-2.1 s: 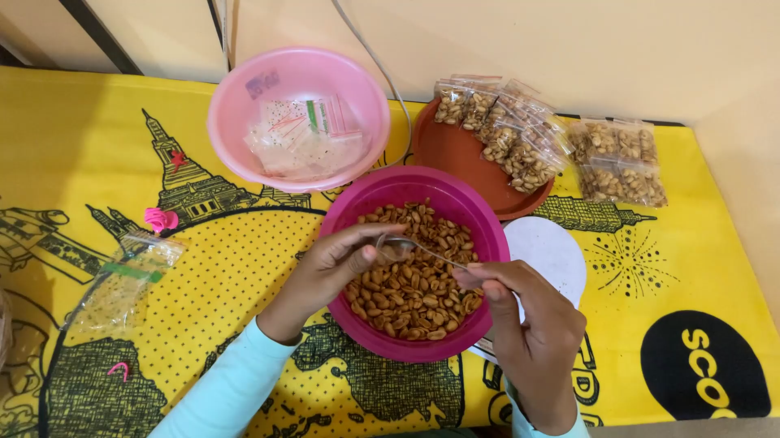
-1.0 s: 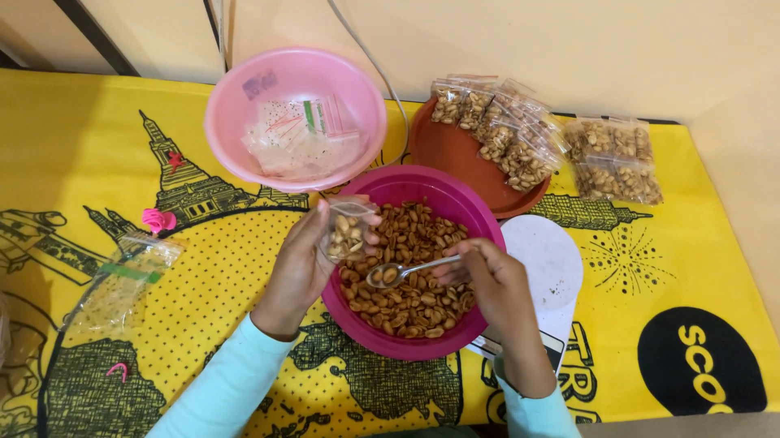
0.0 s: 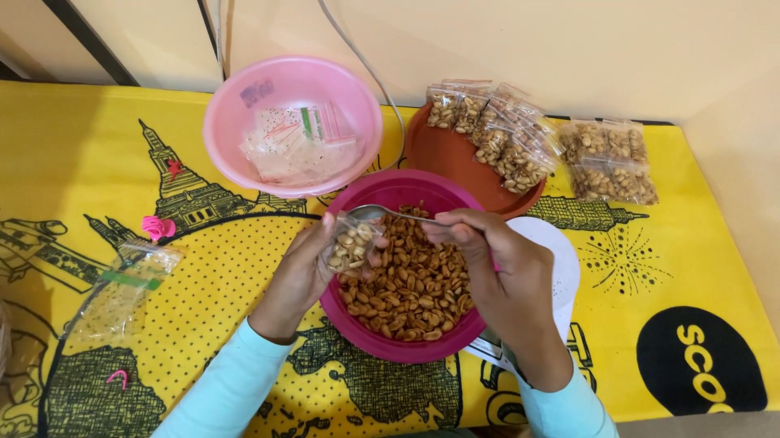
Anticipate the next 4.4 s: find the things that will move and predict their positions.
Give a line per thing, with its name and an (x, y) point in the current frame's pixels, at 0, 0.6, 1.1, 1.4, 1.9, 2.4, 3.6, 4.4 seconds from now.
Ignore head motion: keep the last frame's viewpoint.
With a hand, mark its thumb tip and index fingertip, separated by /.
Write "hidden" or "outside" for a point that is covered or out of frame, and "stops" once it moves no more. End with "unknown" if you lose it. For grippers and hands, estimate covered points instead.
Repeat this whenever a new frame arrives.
metal spoon: (402, 215) (417, 230) (442, 203) (429, 220) (411, 243) (457, 212) (416, 216) (399, 228)
left hand: (327, 212)/(374, 222) (366, 255)/(382, 230) (365, 247)/(383, 222) (351, 233)/(375, 217) (321, 211)/(372, 211) (328, 216)/(371, 212) (354, 245)/(371, 225) (357, 243)/(379, 236)
right hand: (459, 223)/(438, 215) (476, 227)/(452, 226) (497, 193)/(477, 192) (423, 225)/(413, 235) (436, 215)/(421, 232) (525, 193)/(501, 194) (468, 220)/(463, 214) (447, 226)/(440, 221)

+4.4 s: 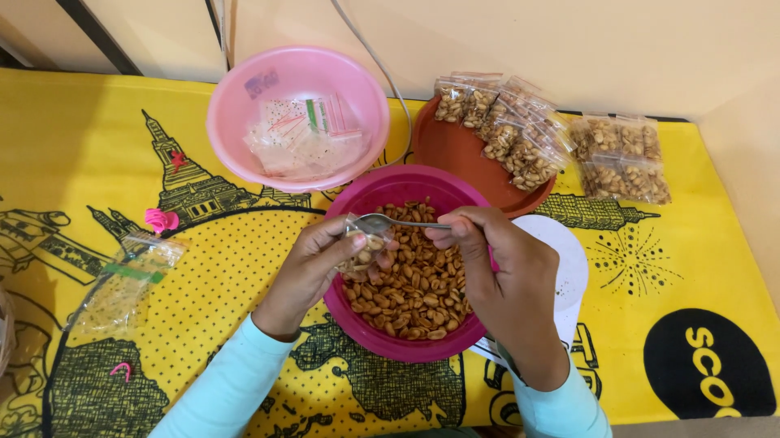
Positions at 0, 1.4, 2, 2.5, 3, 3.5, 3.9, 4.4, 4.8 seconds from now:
metal spoon: (406, 224) (453, 219) (437, 217) (459, 222) (455, 218) (429, 227) (437, 236) (470, 223) (469, 242)
left hand: (362, 238)/(384, 231) (366, 241)/(384, 228) (372, 243)/(384, 219) (369, 243)/(382, 219) (378, 249)/(387, 223) (380, 255)/(390, 225) (386, 261)/(398, 233) (384, 258)/(395, 233) (383, 258)/(390, 246)
right hand: (455, 223)/(448, 218) (510, 208)/(510, 206) (482, 213)/(482, 204) (511, 209)/(513, 205) (508, 209)/(508, 202) (470, 226)/(466, 214) (466, 222)/(465, 218) (493, 205)/(490, 202) (496, 226)/(496, 215)

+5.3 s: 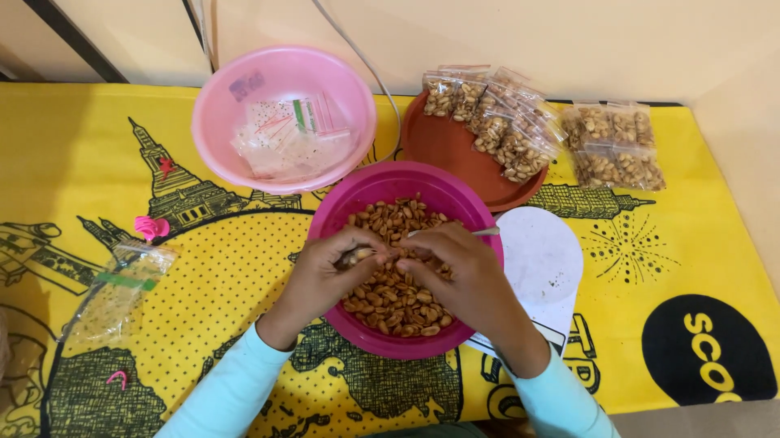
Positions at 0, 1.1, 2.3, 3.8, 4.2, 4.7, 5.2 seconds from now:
small clear zip bag of peanuts: (363, 255) (364, 256) (367, 260) (366, 254) (366, 255) (366, 261) (373, 268)
left hand: (380, 259)/(386, 249) (382, 264)/(380, 231) (384, 266)/(387, 238) (382, 260)/(379, 232) (383, 264)/(380, 235) (383, 265)/(383, 241) (386, 272)/(373, 259)
right hand: (405, 262)/(402, 243) (398, 261)/(397, 261) (396, 262)/(401, 260) (399, 256)/(395, 256) (398, 257)/(394, 257) stops

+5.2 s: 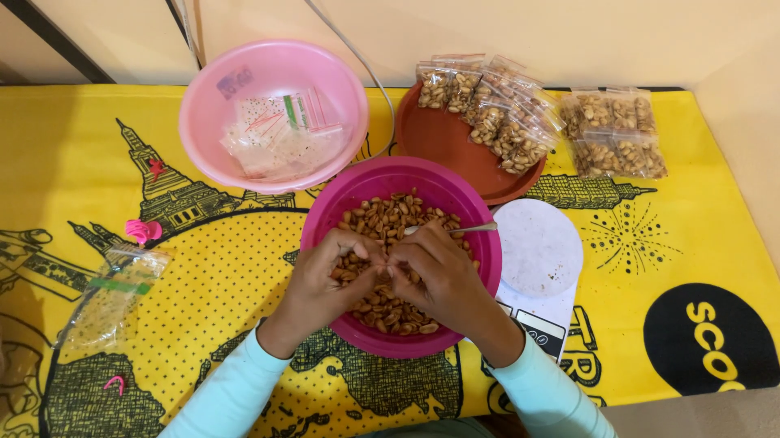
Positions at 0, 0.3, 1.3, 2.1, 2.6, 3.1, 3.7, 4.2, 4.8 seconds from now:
small clear zip bag of peanuts: (366, 265) (363, 264) (368, 258) (407, 253) (482, 116) (455, 95) stops
left hand: (379, 269)/(365, 256) (374, 265)/(358, 251) (374, 259)/(358, 239) (363, 248)/(364, 216) outside/(335, 374) unknown
right hand: (387, 262)/(387, 259) (383, 262)/(386, 260) (385, 257)/(392, 253) (408, 264)/(414, 234) (486, 121)/(486, 102) (463, 89)/(462, 64) (371, 71)/(375, 50) (296, 142)/(275, 132) (296, 157)/(285, 132)

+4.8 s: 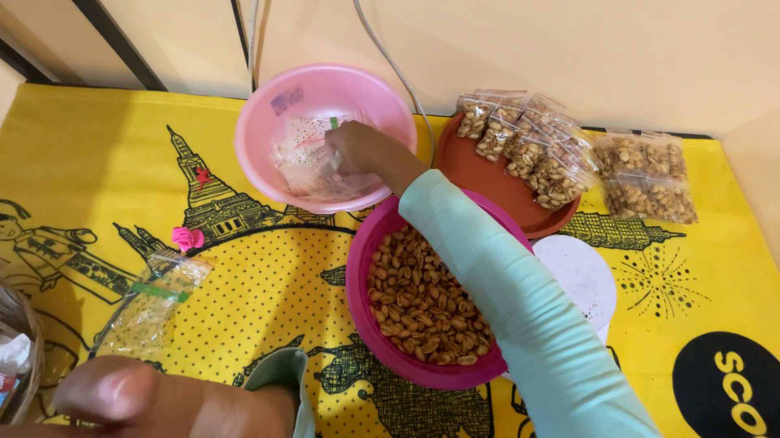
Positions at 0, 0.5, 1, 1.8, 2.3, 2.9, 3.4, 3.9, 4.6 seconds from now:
small clear zip bag: hidden (336, 136) (354, 132) (487, 242) (490, 245) (508, 228) (503, 226) (516, 224) (510, 218)
right hand: (342, 178)/(333, 153) (343, 161)/(333, 120) (369, 144)/(342, 124) (518, 226)/(516, 197) (528, 244)/(527, 193) (512, 236)/(533, 207) (516, 231)/(540, 207) (540, 228)/(542, 216) (556, 232)/(550, 219)

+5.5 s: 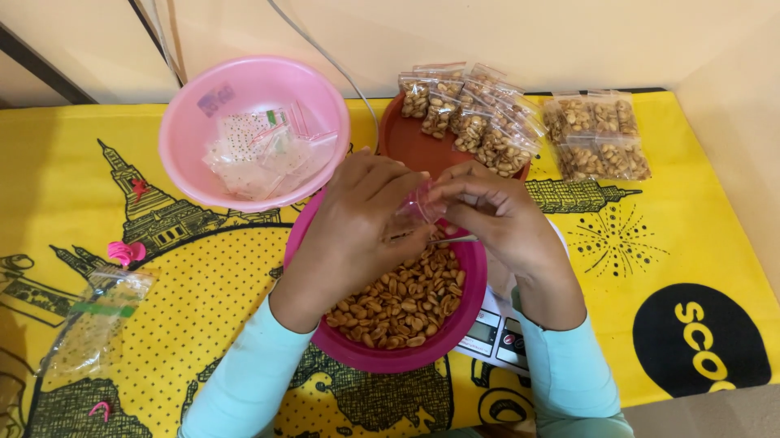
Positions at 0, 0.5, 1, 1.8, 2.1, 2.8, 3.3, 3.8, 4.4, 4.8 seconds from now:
metal spoon: (446, 241) (426, 243) (420, 248) (408, 256) (443, 231) (452, 218) (446, 202) (424, 220) (382, 255) (433, 218)
small clear zip bag: (416, 209) (366, 191) (364, 190) (372, 197) (372, 205) (411, 220) (400, 214) (381, 166) (381, 169) (373, 176)
left hand: (425, 229)/(427, 187) (383, 197)/(380, 159) (379, 198)/(380, 153) (382, 208)/(382, 173) (379, 210)/(382, 187) (407, 240)/(412, 209) (415, 226)/(418, 195) (388, 185)/(382, 135) (385, 189)/(382, 139) (381, 197)/(383, 149)
right hand: (445, 212)/(432, 199) (445, 238)/(444, 237) (412, 239)/(384, 214) (436, 253)/(414, 251) (469, 235)/(447, 226) (464, 222)/(452, 206) (461, 200)/(467, 184) (441, 206)/(433, 197) (399, 223)/(390, 231) (481, 170)/(459, 177)

